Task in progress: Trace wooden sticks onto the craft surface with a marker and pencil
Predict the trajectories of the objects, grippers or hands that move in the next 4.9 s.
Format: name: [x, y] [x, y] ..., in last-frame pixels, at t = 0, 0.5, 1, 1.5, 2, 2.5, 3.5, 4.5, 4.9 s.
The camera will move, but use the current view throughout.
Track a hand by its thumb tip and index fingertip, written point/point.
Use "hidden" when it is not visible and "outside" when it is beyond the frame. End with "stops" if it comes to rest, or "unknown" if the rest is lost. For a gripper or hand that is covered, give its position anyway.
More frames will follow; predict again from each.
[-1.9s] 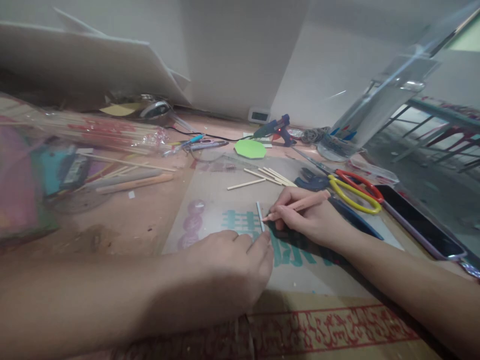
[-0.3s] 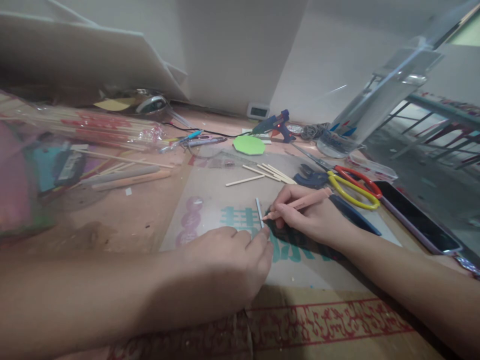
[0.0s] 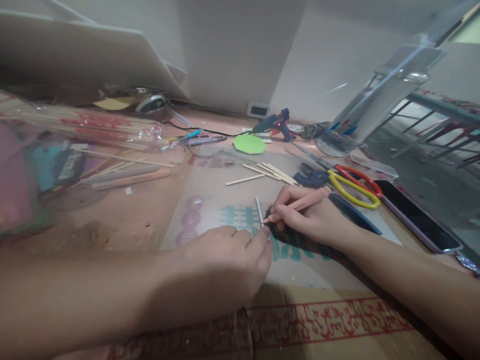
peach marker pen: [297, 205] [293, 198] [295, 195] [295, 196] [295, 197] [293, 194] [296, 190] [289, 188] [289, 190]
right hand: [271, 210]/[277, 218] [268, 200]/[270, 210] [272, 194]/[274, 205] [267, 196]/[288, 196] [262, 197]/[281, 200] [261, 195]/[279, 203] [266, 188]/[275, 191] [267, 187]/[273, 197] [266, 190]/[274, 199]

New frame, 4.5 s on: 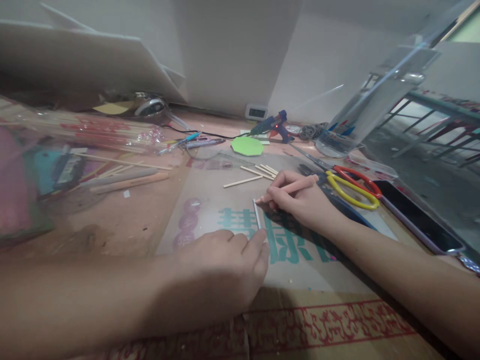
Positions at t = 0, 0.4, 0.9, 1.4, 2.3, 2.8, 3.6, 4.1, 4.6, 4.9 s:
peach marker pen: [287, 190] [287, 191] [288, 194] [287, 191] [286, 189] [298, 182] [288, 187] [290, 187] [291, 197] [290, 190]
right hand: [265, 189]/[271, 199] [264, 191]/[272, 201] [265, 194]/[274, 204] [266, 192]/[273, 203] [265, 189]/[271, 198] [277, 178]/[284, 189] [267, 185]/[275, 194] [269, 187]/[277, 195] [269, 198]/[277, 206] [268, 189]/[275, 198]

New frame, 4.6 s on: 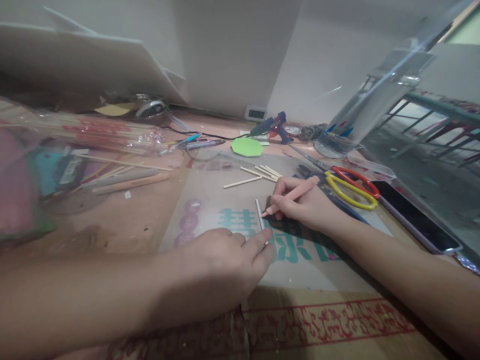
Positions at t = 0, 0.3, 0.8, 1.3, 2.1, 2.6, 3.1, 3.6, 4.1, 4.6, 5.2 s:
right hand: [268, 198]/[276, 206] [268, 189]/[274, 198] [270, 191]/[277, 202] [267, 188]/[274, 197] [266, 189]/[272, 198] [266, 190]/[273, 199] [266, 189]/[273, 199] [267, 196]/[275, 206] [268, 196]/[274, 208] [270, 201]/[273, 215] [270, 204]/[277, 217]

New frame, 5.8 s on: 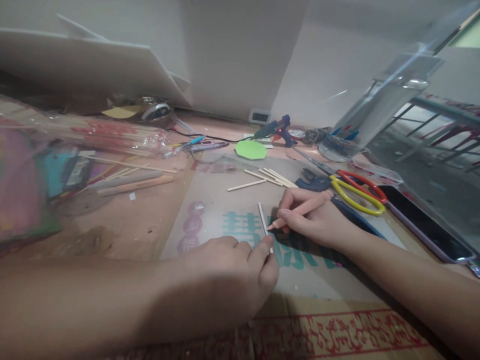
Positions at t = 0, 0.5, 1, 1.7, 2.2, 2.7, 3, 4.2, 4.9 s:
peach marker pen: [299, 211] [300, 210] [299, 210] [293, 194] [292, 192] [293, 195] [291, 193] [293, 200] [293, 199]
right hand: [275, 211]/[283, 225] [276, 211]/[282, 222] [276, 210]/[280, 223] [270, 192]/[276, 201] [269, 190]/[276, 198] [270, 192]/[276, 203] [270, 191]/[272, 201] [270, 200]/[278, 209] [271, 199]/[277, 209]

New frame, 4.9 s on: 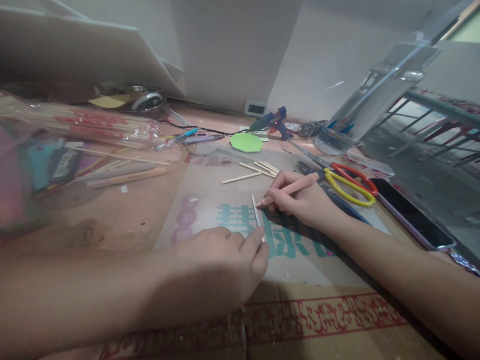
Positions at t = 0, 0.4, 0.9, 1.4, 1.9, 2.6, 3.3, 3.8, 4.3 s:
right hand: [265, 192]/[271, 201] [265, 195]/[274, 207] [267, 193]/[272, 206] [265, 191]/[269, 199] [267, 190]/[270, 203] [266, 200]/[275, 209] [268, 197]/[273, 210] [268, 202]/[277, 213] [266, 201]/[272, 213]

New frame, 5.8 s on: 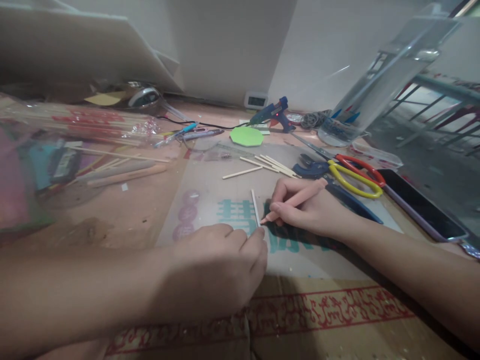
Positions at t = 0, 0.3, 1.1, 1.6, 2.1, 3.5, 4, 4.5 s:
peach marker pen: [293, 202] [292, 200] [306, 168] [362, 179] [294, 202] [295, 207] [295, 206] [293, 203]
left hand: [250, 266]/[259, 247] [252, 266]/[259, 248] [266, 244]/[265, 187] [260, 238]/[260, 183] [263, 238]/[261, 187] [261, 239]/[261, 190] stops
right hand: [268, 206]/[278, 217] [267, 204]/[275, 216] [287, 159]/[290, 172] [305, 181]/[297, 194] [268, 204]/[271, 216] [267, 211]/[272, 227] [267, 211]/[272, 224] [265, 206]/[270, 219]

